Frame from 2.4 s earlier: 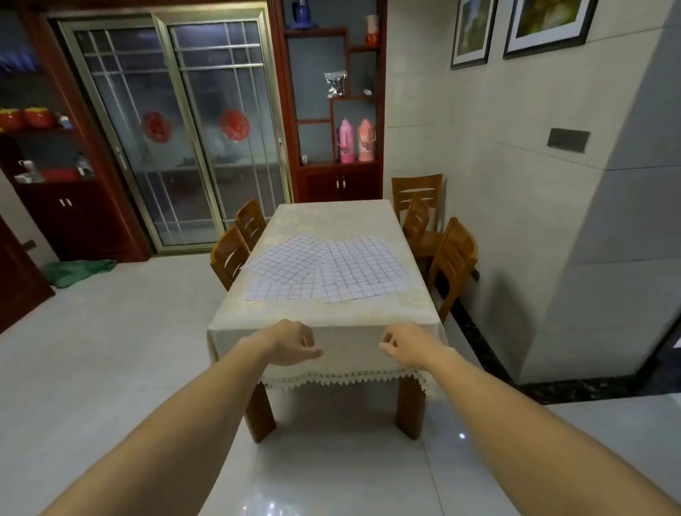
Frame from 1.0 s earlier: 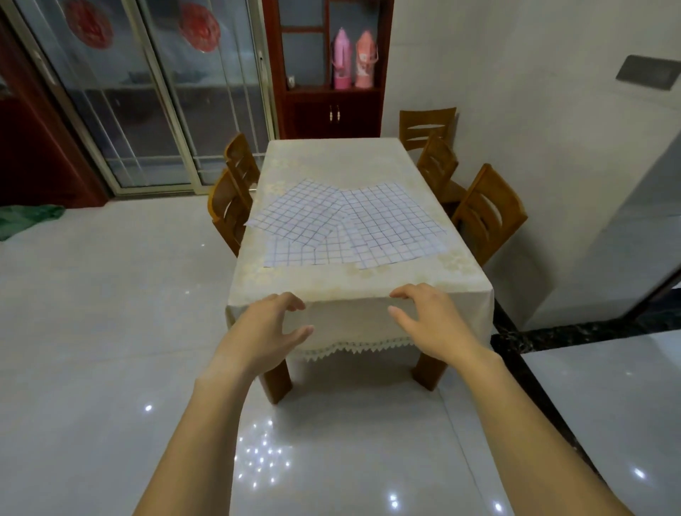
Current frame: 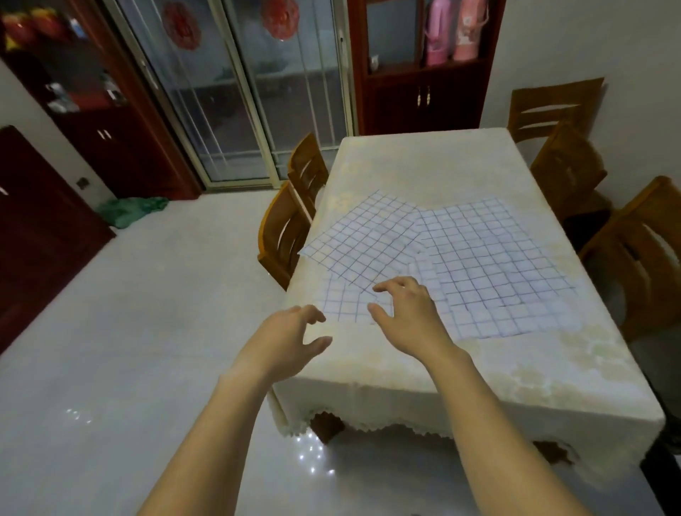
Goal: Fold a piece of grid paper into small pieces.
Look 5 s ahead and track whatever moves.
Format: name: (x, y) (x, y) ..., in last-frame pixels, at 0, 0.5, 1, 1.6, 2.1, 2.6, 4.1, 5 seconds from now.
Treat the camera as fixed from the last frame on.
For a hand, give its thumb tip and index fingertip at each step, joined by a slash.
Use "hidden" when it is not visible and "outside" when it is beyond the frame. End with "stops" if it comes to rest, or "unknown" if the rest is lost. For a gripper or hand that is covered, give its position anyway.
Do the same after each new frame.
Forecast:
white grid paper with dark lines: (365, 238) (365, 238) (365, 238) (365, 238) (357, 242) (352, 242) (378, 264) (402, 266)
left hand: (330, 335)/(325, 315) (358, 289)/(353, 268) (355, 237)/(352, 218) (361, 259)/(357, 245) (349, 257)/(349, 260) (337, 254)/(337, 259) (400, 275)/(399, 275) (408, 284)/(400, 265)
right hand: (371, 302)/(375, 286) (389, 270)/(396, 252) (383, 224)/(400, 206) (377, 265)/(394, 251) (375, 263)/(382, 248) (367, 248)/(382, 249) (407, 267)/(422, 268) (478, 249)/(469, 234)

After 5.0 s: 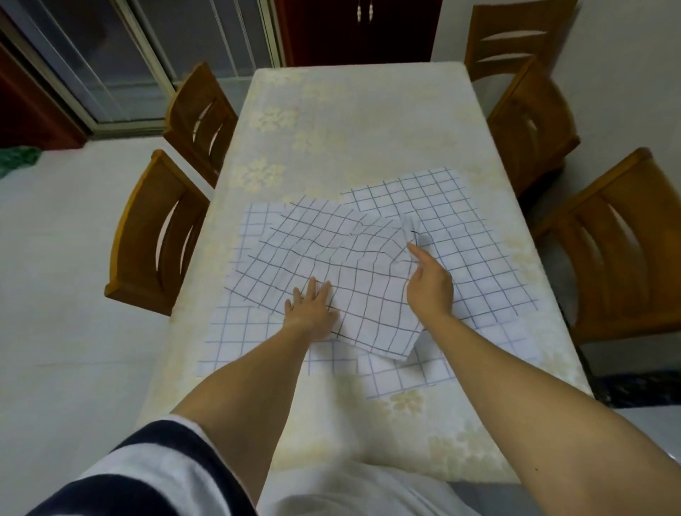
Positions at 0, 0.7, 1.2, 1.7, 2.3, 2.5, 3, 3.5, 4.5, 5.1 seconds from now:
white grid paper with dark lines: (330, 275) (343, 276) (345, 290) (345, 290) (345, 290) (345, 290) (345, 290) (345, 290) (343, 287) (291, 293)
left hand: (334, 309)/(325, 280) (338, 320)/(338, 294) (330, 288)/(319, 262) (310, 259)/(303, 239) (328, 251)/(321, 230) (314, 246)/(304, 225) (330, 298)/(321, 273) (326, 309)/(314, 271) (343, 334)/(336, 264) (286, 298)/(283, 263)
right hand: (423, 267)/(413, 244) (348, 327)/(368, 288) (364, 303)/(371, 275) (370, 266)/(389, 244) (336, 250)/(345, 227) (367, 243)/(379, 222) (341, 301)/(348, 273) (410, 293)/(446, 271) (382, 241)/(381, 241) (261, 252)/(280, 223)

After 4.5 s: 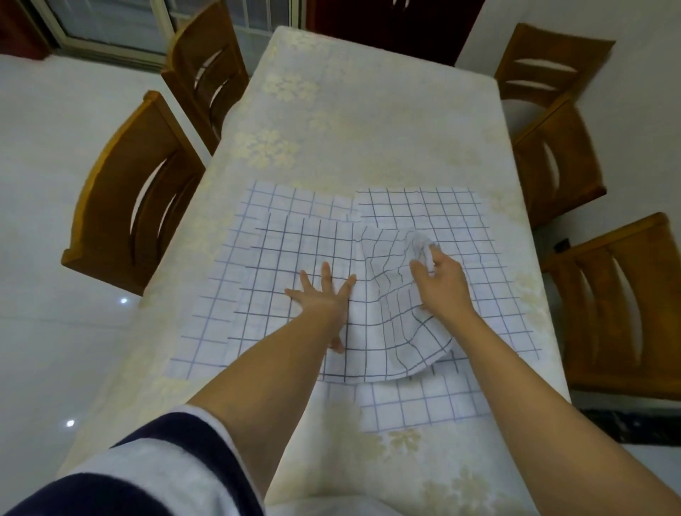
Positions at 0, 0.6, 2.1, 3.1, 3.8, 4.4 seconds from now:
white grid paper with dark lines: (351, 298) (294, 295) (288, 302) (302, 297) (342, 299) (349, 284)
left hand: (345, 351)/(348, 271) (287, 300)/(289, 259) (282, 312)/(279, 271) (347, 280)/(362, 271) (322, 222)/(315, 225) (331, 250)/(329, 227)
right hand: (415, 261)/(412, 261) (277, 249)/(303, 217) (300, 314)/(319, 282) (350, 286)/(357, 294) (392, 262)/(410, 282) (374, 248)/(389, 229)

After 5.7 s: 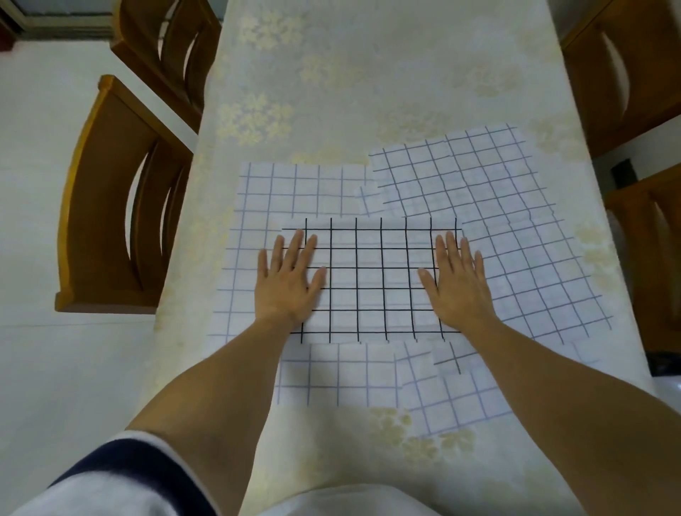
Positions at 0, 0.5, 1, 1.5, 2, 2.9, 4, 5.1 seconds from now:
white grid paper with dark lines: (370, 279) (370, 279) (370, 279) (370, 279) (370, 279) (369, 276) (304, 282) (319, 279)
left hand: (320, 267)/(307, 236) (332, 248)/(329, 221) (360, 255)/(357, 227) (357, 266)/(347, 237) (371, 283)/(355, 245) (368, 321)/(351, 238) (280, 261)/(261, 229) (284, 266)/(273, 233)
right hand: (425, 269)/(445, 239) (380, 249)/(397, 219) (363, 255)/(375, 226) (370, 269)/(383, 235) (392, 280)/(439, 255) (446, 267)/(445, 281) (308, 277)/(320, 243) (337, 263)/(344, 225)

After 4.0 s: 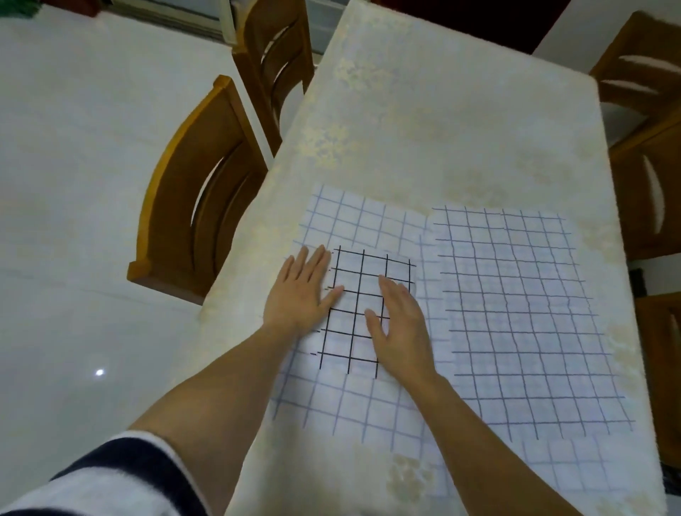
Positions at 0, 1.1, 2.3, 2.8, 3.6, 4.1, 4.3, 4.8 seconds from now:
white grid paper with dark lines: (360, 311) (366, 310) (366, 310) (372, 310) (426, 331) stops
left hand: (341, 284)/(325, 249) (341, 290)/(336, 255) (386, 351)/(409, 295) (399, 304)/(418, 297) (412, 302)/(411, 273) (391, 312)/(374, 268) (407, 308)/(402, 273) (393, 313)/(381, 276)
right hand: (369, 308)/(384, 277) (388, 299)/(400, 264) (394, 348)/(409, 304) (402, 332)/(413, 340) (437, 310)/(449, 280) (442, 326)/(457, 300) (422, 309)/(429, 283) (450, 317)/(468, 291)

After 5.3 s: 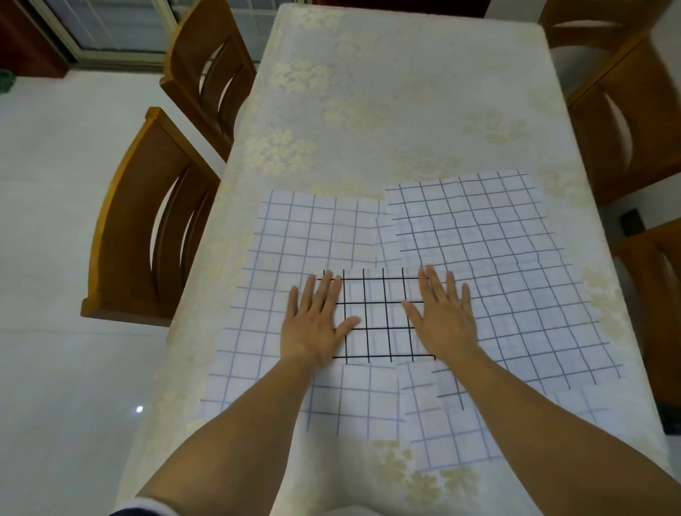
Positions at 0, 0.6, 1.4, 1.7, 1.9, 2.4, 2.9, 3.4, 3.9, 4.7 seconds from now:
white grid paper with dark lines: (378, 315) (383, 313) (383, 313) (376, 313) (358, 316) (344, 315) (350, 315) (355, 319) (371, 313) (368, 320)
left hand: (355, 314)/(334, 275) (387, 343)/(372, 274) (389, 356)/(370, 268) (392, 336)/(365, 263) (350, 312)/(336, 271) (307, 311)/(313, 278) (332, 300)/(327, 267) (371, 274)/(364, 241) (347, 258)/(335, 277) (363, 327)/(360, 290)
right hand: (409, 300)/(426, 270) (403, 282)/(424, 271) (419, 286)/(427, 278) (403, 283)/(410, 293) (387, 286)/(389, 279) (362, 326)/(361, 300) (369, 319)/(388, 302) (378, 294)/(373, 304) (404, 286)/(403, 292) (367, 328)/(376, 291)

